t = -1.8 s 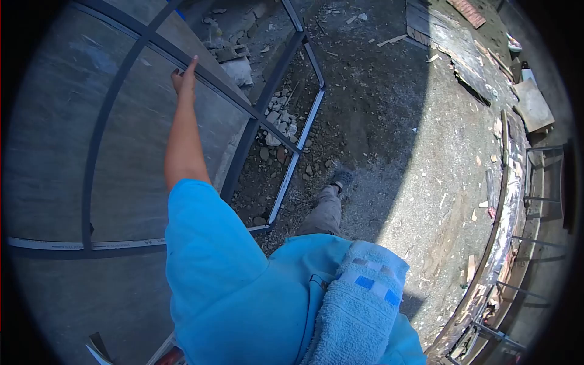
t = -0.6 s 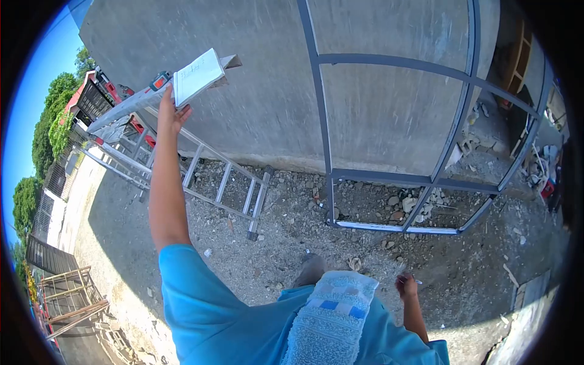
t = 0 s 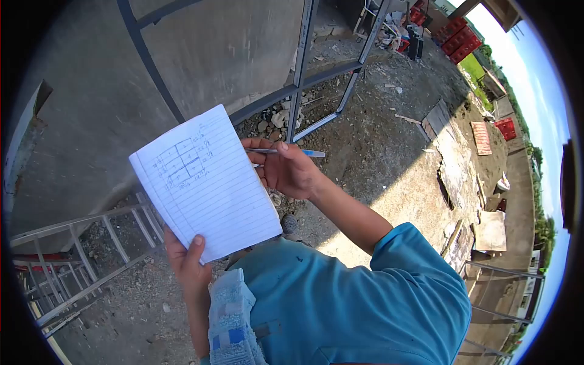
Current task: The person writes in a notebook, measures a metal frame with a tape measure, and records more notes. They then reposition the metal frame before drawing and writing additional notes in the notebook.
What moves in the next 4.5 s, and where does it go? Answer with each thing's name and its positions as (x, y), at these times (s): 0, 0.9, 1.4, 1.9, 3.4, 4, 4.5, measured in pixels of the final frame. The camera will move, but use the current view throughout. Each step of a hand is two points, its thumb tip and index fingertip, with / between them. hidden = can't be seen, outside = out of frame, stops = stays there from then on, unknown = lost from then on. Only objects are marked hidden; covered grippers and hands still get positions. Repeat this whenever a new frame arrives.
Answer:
lined paper notebook: (206, 182) (177, 247) (169, 256) (153, 263) (171, 251) (128, 257) (115, 258)
blue and clear ballpoint pen: (287, 152) (248, 217) (203, 231) (192, 236) (182, 239) (182, 237) (177, 237)
left hand: (199, 237)/(179, 210) (155, 225)/(179, 198) (152, 233)/(182, 204) (153, 246)/(182, 213) (143, 237)/(166, 207) (135, 248)/(156, 213) (132, 253)/(152, 216)
right hand: (281, 140)/(239, 145) (217, 214)/(217, 189) (177, 219)/(169, 200) (163, 220)/(163, 215) (151, 224)/(147, 212) (159, 220)/(157, 218) (156, 223)/(152, 219)

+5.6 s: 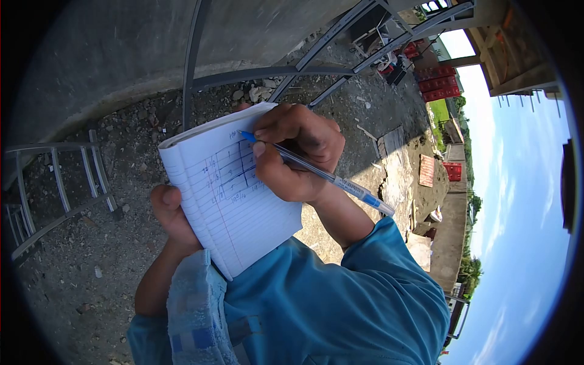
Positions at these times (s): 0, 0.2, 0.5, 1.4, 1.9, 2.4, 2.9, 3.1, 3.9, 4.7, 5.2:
blue and clear ballpoint pen: (318, 172) (322, 171) (327, 171) (326, 169) (335, 169) (340, 167) (342, 174) (342, 175) (339, 171) (336, 168) (333, 170)
left hand: (161, 184)/(202, 156) (162, 183)/(202, 160) (164, 182)/(211, 158) (161, 189)/(195, 174) (163, 192)/(202, 165) (162, 193)/(197, 162) (161, 193)/(194, 165) (161, 192)/(196, 166) (160, 193)/(194, 165) (158, 192)/(195, 162) (154, 189)/(189, 163)
right hand: (262, 147)/(268, 143) (265, 145)/(270, 143) (271, 144)/(276, 142) (272, 141)/(282, 139) (283, 145)/(295, 143) (289, 144)/(299, 141) (291, 148)/(301, 144) (294, 143)/(300, 141) (290, 141)/(299, 140) (289, 140)/(297, 138) (282, 143)/(292, 144)

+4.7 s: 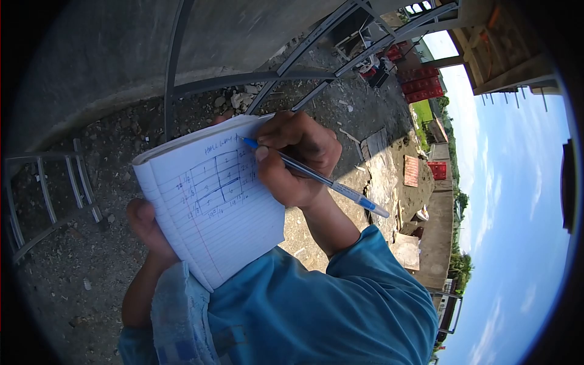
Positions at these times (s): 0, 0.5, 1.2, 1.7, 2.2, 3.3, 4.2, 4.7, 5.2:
lined paper notebook: (211, 201) (209, 201) (166, 225) hidden hidden hidden hidden hidden hidden
blue and clear ballpoint pen: (316, 176) (312, 178) (272, 189) (297, 124) (352, 60) (431, 103) hidden hidden hidden
wide six-pane gray metal frame: (345, 11) (345, 11) (345, 11) (345, 11) (345, 11) (405, 111) hidden hidden outside
left hand: (139, 205)/(174, 174) (134, 202)/(169, 175) (152, 248)/(130, 203) unknown
right hand: (267, 149)/(275, 147) (260, 152)/(270, 153) (220, 178)/(207, 164) (284, 99)/(260, 102) (346, 52)/(339, 55) (424, 93)/(422, 92) unknown

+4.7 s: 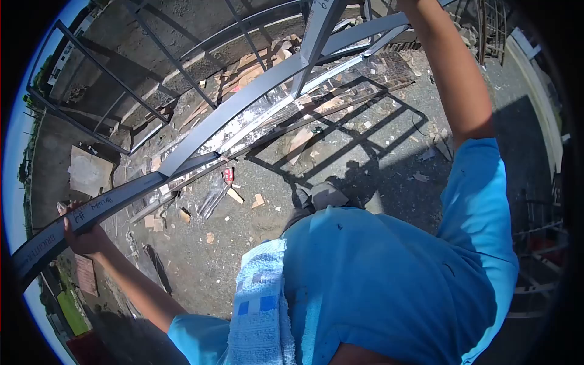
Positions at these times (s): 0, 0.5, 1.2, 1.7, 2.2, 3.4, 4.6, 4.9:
blue and clear ballpoint pen: hidden hidden outside hidden hidden hidden hidden (158, 242)
narrow gray metal frame with crossbars: (91, 91) (91, 91) (91, 91) (91, 91) (91, 91) (80, 87) (85, 13) outside

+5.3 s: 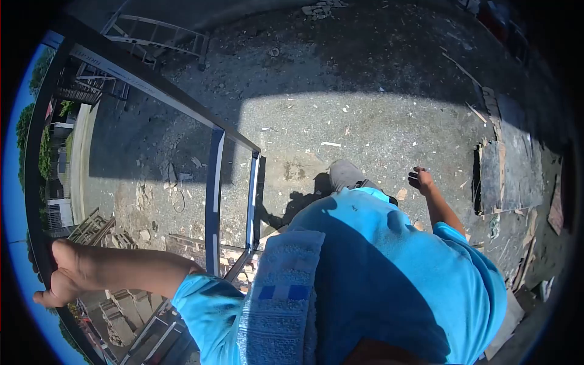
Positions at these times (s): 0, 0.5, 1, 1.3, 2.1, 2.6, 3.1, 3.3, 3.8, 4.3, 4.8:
blue and clear ballpoint pen: (391, 112) outside outside outside outside outside outside outside outside stops
narrow gray metal frame with crossbars: (82, 192) (141, 11) outside outside outside outside outside stops
left hand: (40, 292)/(33, 274) (93, 12)/(100, 6) outside outside outside outside outside outside stops
right hand: (416, 172)/(413, 172) outside outside outside outside outside outside outside outside stops

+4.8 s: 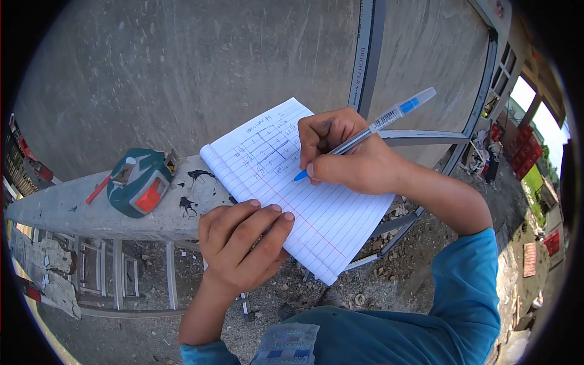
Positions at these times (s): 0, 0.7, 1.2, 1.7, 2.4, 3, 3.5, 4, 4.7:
blue and clear ballpoint pen: (365, 134) (361, 142) (379, 151) (384, 153) (372, 138) (368, 138) (377, 137) (364, 142) (376, 135)
left hand: (274, 234)/(287, 219) (276, 236)/(288, 220) (284, 236)/(287, 220) (284, 235)/(287, 220) (285, 237)/(283, 220) (275, 236)/(276, 218) (281, 238)/(283, 218) (291, 240)/(284, 218) (288, 237)/(287, 220)
right hand: (312, 172)/(317, 167) (308, 181)/(315, 174) (328, 191)/(338, 185) (337, 198)/(340, 193) (316, 175)/(323, 172) (323, 180)/(312, 170) (320, 172)/(326, 172) (307, 179)/(316, 176) (324, 167)/(332, 162)

